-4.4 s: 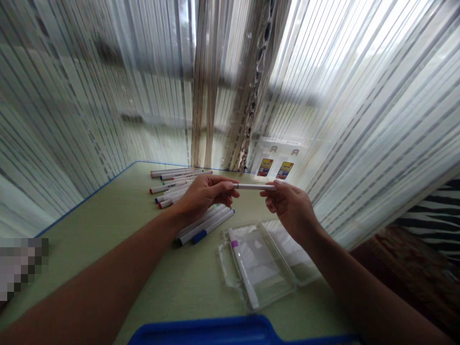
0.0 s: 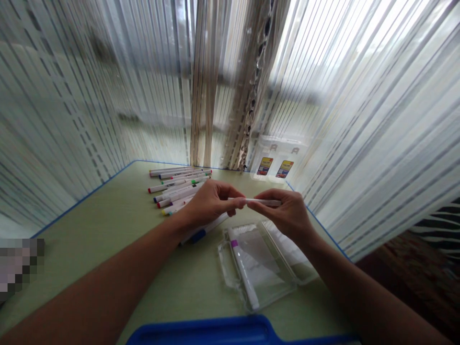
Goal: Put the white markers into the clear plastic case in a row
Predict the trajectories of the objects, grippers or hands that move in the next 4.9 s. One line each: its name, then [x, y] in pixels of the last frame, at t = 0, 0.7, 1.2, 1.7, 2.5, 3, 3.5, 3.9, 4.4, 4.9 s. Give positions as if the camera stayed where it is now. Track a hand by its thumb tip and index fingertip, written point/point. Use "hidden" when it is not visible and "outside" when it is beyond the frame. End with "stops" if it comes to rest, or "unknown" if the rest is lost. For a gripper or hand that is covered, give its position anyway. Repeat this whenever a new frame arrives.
white marker with dark cap: [255, 201] [254, 197] [248, 187] [247, 187] [244, 187] [240, 191] [240, 196] [241, 196] [242, 195] [259, 195]
left hand: [248, 205]/[246, 205] [245, 194]/[246, 197] [231, 179]/[231, 184] [232, 173]/[230, 183] [231, 176]/[227, 178] [236, 172]/[231, 178] [238, 173]/[227, 181] [247, 187]/[236, 186] [245, 184]/[249, 180] [262, 206]/[260, 199]
right hand: [247, 206]/[253, 204] [250, 200]/[254, 202] [261, 191]/[254, 188] [266, 187]/[255, 186] [255, 196]/[252, 191] [244, 207]/[244, 205] [246, 213]/[240, 213] [244, 212]/[243, 217] [242, 215]/[242, 219] [246, 210]/[245, 206]

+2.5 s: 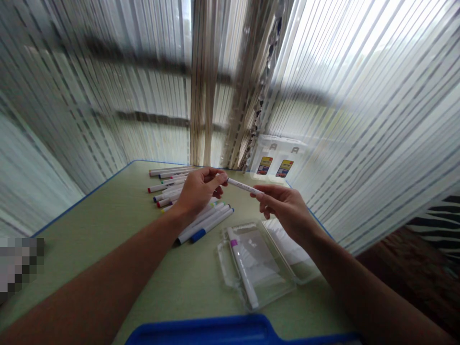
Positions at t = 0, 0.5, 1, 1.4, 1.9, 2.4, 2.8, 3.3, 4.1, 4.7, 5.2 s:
white marker with dark cap: [244, 187] [240, 190] [240, 195] [241, 196] [242, 194] [259, 194] [262, 198] [264, 202] stops
left hand: [231, 175]/[227, 178] [235, 172]/[231, 178] [238, 172]/[227, 181] [246, 187]/[236, 185] [245, 184]/[249, 179] [261, 205]/[259, 198] [263, 206]/[268, 197] stops
right hand: [255, 195]/[252, 190] [244, 207]/[244, 205] [246, 212]/[240, 213] [244, 212]/[243, 217] [242, 215]/[242, 218] [246, 209]/[245, 205] [250, 200]/[248, 199] [253, 200]/[249, 195] [251, 202]/[249, 196] stops

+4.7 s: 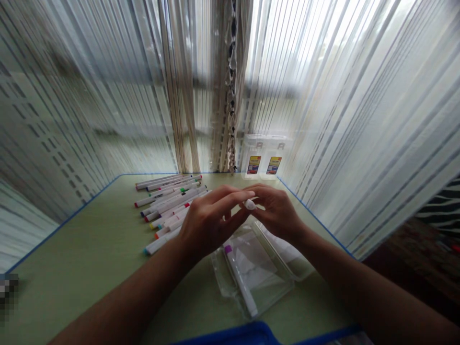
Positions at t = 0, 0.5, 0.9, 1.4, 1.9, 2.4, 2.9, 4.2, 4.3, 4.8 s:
white marker with dark cap: [251, 204] [250, 204] [241, 196] [235, 193] [227, 190] [227, 188] [232, 191] [244, 212] [245, 212] [247, 209]
left hand: [249, 212]/[255, 199] [250, 210]/[255, 198] [243, 202]/[243, 197] [239, 196]/[235, 193] [222, 178]/[219, 173] [219, 177]/[218, 181] [223, 184]/[220, 185] [242, 213]/[246, 208] stops
right hand: [239, 207]/[238, 200] [239, 207]/[238, 200] [239, 205]/[236, 202] [237, 209]/[233, 205] [238, 208]/[237, 205] [241, 203]/[240, 201] [245, 198]/[244, 192] [245, 219]/[239, 209] [246, 219]/[239, 209] [246, 217]/[243, 208]

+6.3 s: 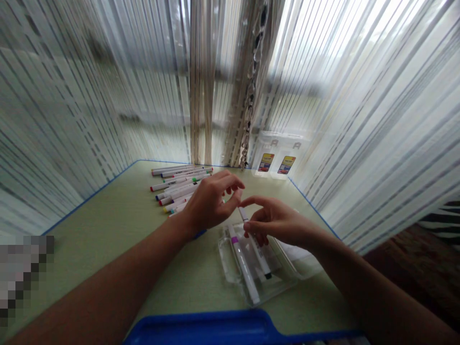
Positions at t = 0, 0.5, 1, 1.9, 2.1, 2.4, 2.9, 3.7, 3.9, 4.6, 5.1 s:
white marker with dark cap: [255, 245] [251, 266] [250, 262] [248, 256] [246, 255] [248, 256] [246, 254] [249, 262] stops
left hand: [240, 191]/[244, 192] [275, 204]/[275, 206] [329, 267]/[312, 260] [267, 303]/[268, 290] [262, 299]/[266, 289] [260, 305]/[266, 296] [267, 310]/[263, 300] [184, 171]/[185, 174] [183, 177]/[181, 180] [183, 181]/[182, 184] [183, 183]/[182, 186]
right hand: [243, 228]/[238, 212] [244, 235]/[251, 234] [263, 219]/[276, 229] [243, 252]/[234, 225] [244, 252]/[234, 227] [244, 252]/[235, 228] [245, 251]/[235, 227] [246, 213]/[245, 217] stops

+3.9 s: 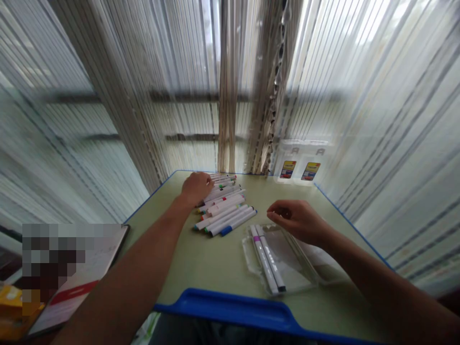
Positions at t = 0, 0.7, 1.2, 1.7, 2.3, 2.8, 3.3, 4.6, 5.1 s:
white marker: hidden hidden [213, 190] [242, 177] [282, 204] [285, 207] [264, 188] [283, 187] [282, 191]
left hand: [212, 183]/[210, 186] [212, 186]/[210, 189] [212, 188]/[211, 191] [235, 172]/[235, 172] [290, 214]/[292, 208] [281, 209]/[292, 205] [269, 187]/[266, 181] [271, 197]/[274, 185] [267, 188]/[273, 191]
right hand: [268, 215]/[268, 219] [268, 216]/[268, 221] [268, 216]/[268, 221] [273, 199]/[273, 197] [271, 207]/[269, 216] [272, 210]/[268, 191] [269, 205]/[269, 212] [298, 178]/[297, 184] [296, 179]/[296, 186]

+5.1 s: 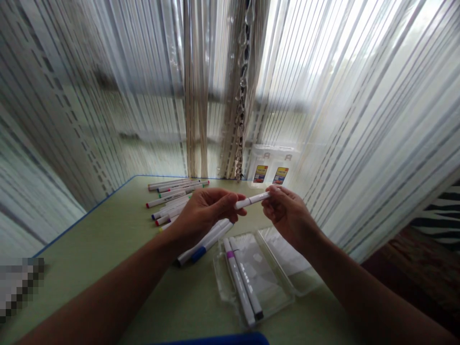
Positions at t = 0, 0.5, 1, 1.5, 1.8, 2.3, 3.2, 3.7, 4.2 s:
white marker: [255, 199] [256, 194] [255, 194] [252, 197] [250, 198] [250, 199] [244, 208] [248, 212] [246, 209]
left hand: [239, 197]/[246, 200] [241, 203]/[242, 196] [240, 199]/[240, 199] [243, 203]/[240, 203] [243, 204]/[240, 203] [241, 200]/[241, 200] [248, 211]/[245, 210] [245, 212]/[252, 214] [249, 211]/[250, 210]
right hand: [269, 186]/[269, 192] [271, 186]/[271, 191] [270, 187]/[269, 191] [267, 190]/[265, 193] [265, 192]/[263, 194] [262, 194]/[262, 197] [247, 213]/[250, 210] [243, 218]/[250, 217] [247, 210]/[252, 214]

